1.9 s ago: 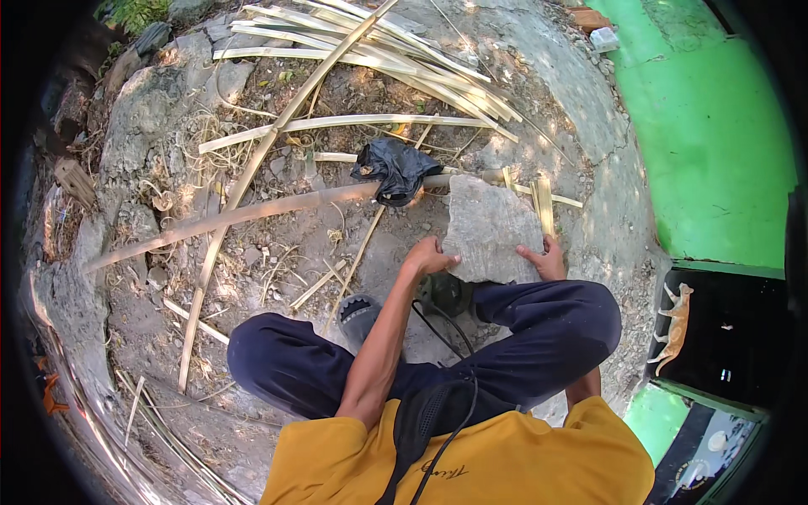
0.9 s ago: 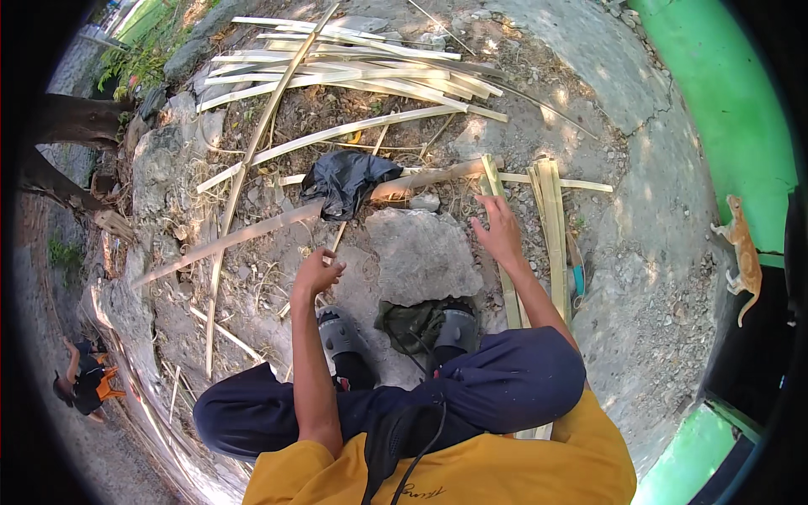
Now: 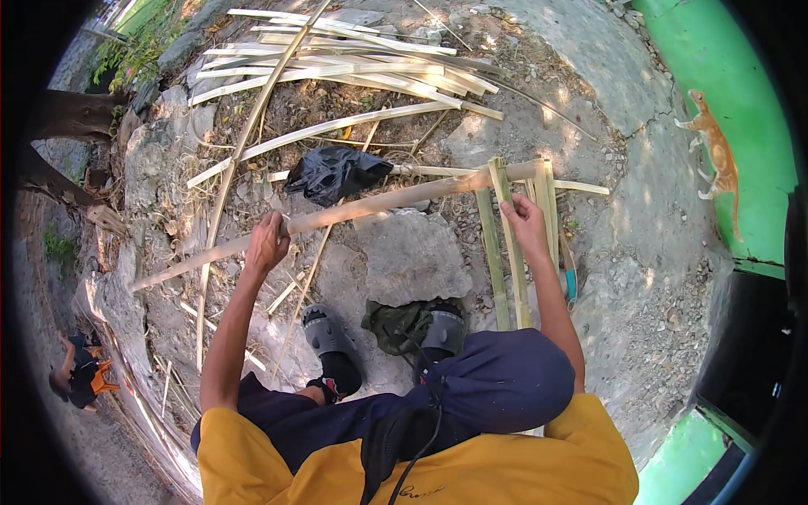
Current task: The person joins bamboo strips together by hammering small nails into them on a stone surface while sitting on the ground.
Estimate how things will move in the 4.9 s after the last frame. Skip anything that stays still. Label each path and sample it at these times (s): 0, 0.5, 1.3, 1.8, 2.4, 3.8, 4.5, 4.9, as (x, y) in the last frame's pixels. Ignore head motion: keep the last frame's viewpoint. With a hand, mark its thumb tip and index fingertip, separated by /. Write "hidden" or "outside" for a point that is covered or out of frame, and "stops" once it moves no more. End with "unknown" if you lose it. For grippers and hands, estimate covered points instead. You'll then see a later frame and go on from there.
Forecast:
long brown bamboo pole: (331, 216) (313, 280) (318, 267) (313, 276) (312, 275) (299, 270) (294, 272) (301, 269)
short yellow-green bamboo strip: (515, 259) (463, 285) (508, 295) (531, 308) (463, 274) (456, 251) stops
left hand: (285, 230)/(280, 220) (270, 300)/(268, 288) (408, 245)/(403, 229) (399, 255)/(399, 242) (407, 254)/(408, 234) (431, 229)/(427, 214) stops
right hand: (501, 202)/(503, 196) (448, 250)/(455, 237) (496, 235)/(503, 219) (519, 259)/(529, 239) (457, 263)/(463, 250) (451, 245)/(459, 234) stops

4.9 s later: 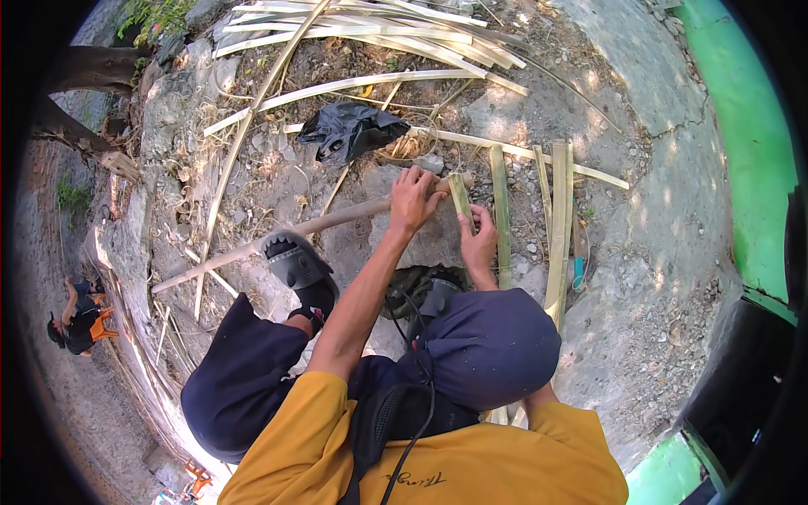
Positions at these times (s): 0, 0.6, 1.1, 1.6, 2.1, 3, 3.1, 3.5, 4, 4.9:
long brown bamboo pole: (309, 226) (328, 218) (328, 215) (327, 214) (331, 213) (334, 212) (333, 213) stops
short yellow-green bamboo strip: (466, 217) (466, 223) (460, 218) (461, 217) (462, 215) (467, 246) stops
hammer with teal grip: (578, 250) (578, 250) (578, 250) (578, 250) (578, 250) (578, 250) (578, 250) (595, 234) (491, 233) (464, 220)
left hand: (444, 192)/(435, 177) (441, 196)/(435, 181) (438, 193)/(430, 179) (444, 195)/(431, 178) (458, 202)/(443, 181) stops
right hand: (462, 210)/(469, 205) (461, 218)/(469, 211) (458, 214)/(465, 207) (458, 215)/(465, 207) (457, 215)/(466, 206) (591, 284)/(596, 279) (592, 276)/(597, 272) (595, 235)/(603, 232) (498, 248)/(503, 255) (474, 236)/(480, 238)

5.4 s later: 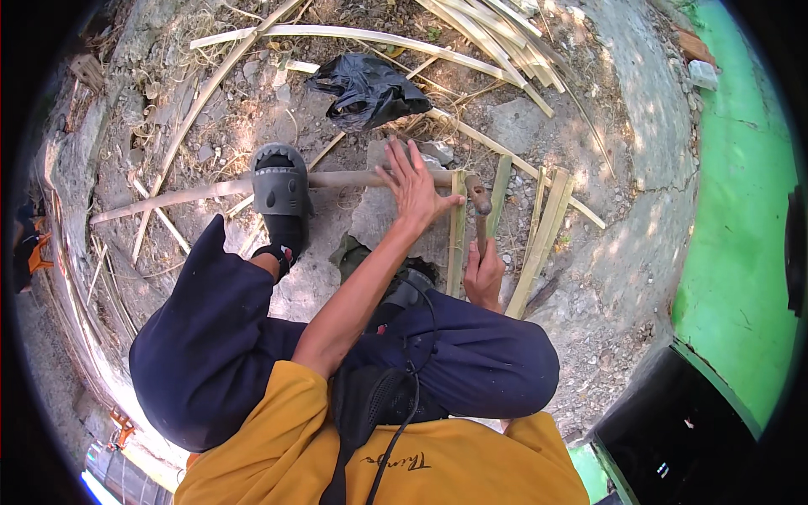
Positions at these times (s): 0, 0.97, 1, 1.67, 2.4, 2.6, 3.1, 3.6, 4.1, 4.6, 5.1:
right hand: (472, 238)/(474, 240) (474, 241)/(478, 238) (472, 238)/(476, 236) (469, 239)/(473, 237) (453, 228)/(468, 232) (452, 227)/(468, 231) (445, 228)/(459, 231) (450, 224)/(463, 226) (450, 225)/(462, 226) (451, 230)/(463, 232) (449, 238)/(460, 240)

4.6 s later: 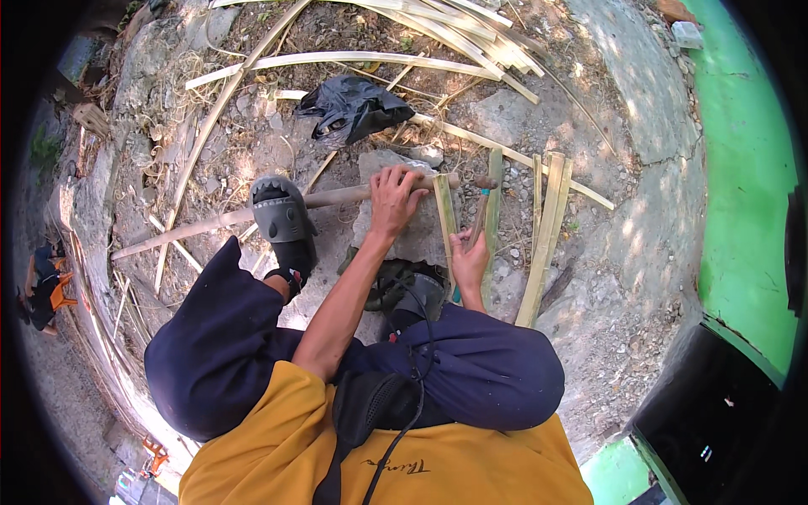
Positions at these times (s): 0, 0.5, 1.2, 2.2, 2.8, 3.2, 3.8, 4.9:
left hand: (425, 189)/(420, 171) (423, 200)/(422, 183) (426, 201)/(422, 183) (459, 212)/(447, 170) (423, 196)/(423, 180) (428, 185)/(428, 171) (465, 200)/(455, 156) (461, 198)/(405, 154)

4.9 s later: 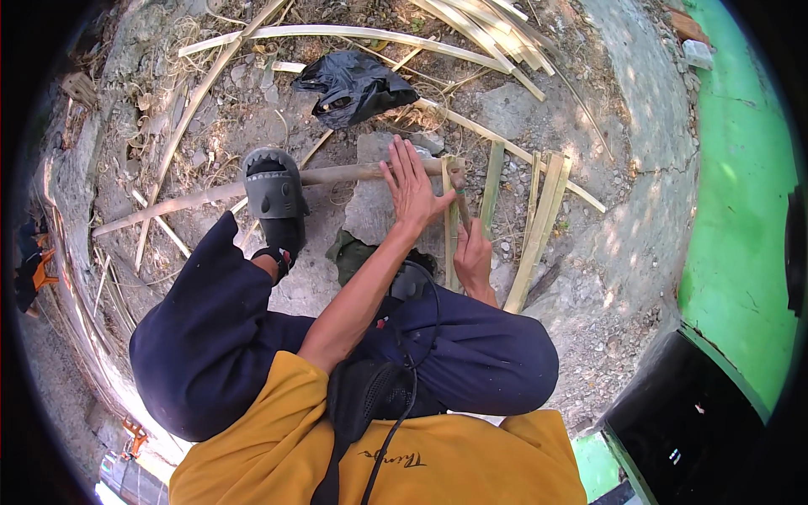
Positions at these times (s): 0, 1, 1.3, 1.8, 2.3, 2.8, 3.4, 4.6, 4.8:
short yellow-green bamboo strip: (451, 229) (453, 227) (453, 228) (453, 229) (453, 229) (453, 228) (455, 248) (455, 227) (453, 228)
hammer with teal grip: (466, 217) (471, 220) (479, 232) (473, 223) (472, 214) (479, 227) (471, 230) (485, 229) (483, 232)

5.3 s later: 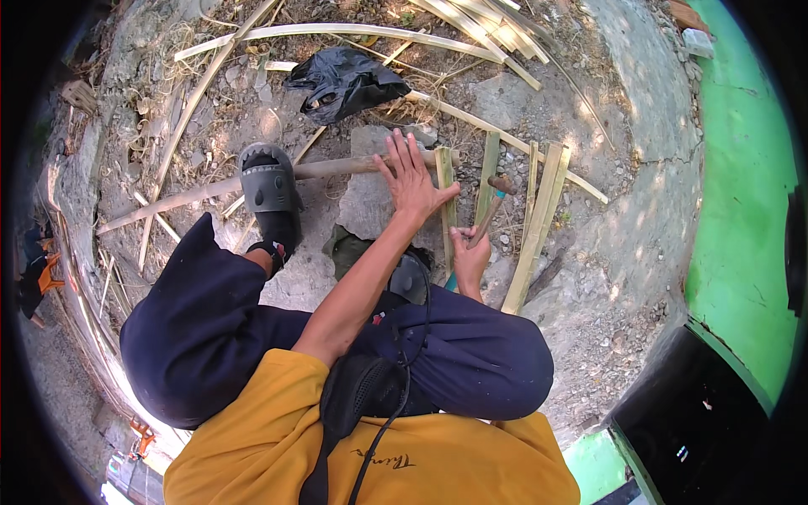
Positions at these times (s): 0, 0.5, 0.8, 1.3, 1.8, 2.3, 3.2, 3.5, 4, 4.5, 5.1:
hammer with teal grip: (482, 227) (478, 212) (474, 203) (471, 205) (476, 224) (471, 212) (472, 209) (470, 220) (470, 204) stops
right hand: (453, 224)/(466, 228) (473, 216)/(476, 220) (473, 210)/(480, 211) (471, 214)/(476, 213) (471, 214)/(476, 212) (467, 214)/(474, 212) (469, 212)/(474, 208) (464, 221)/(472, 218) (469, 210)/(475, 206) stops

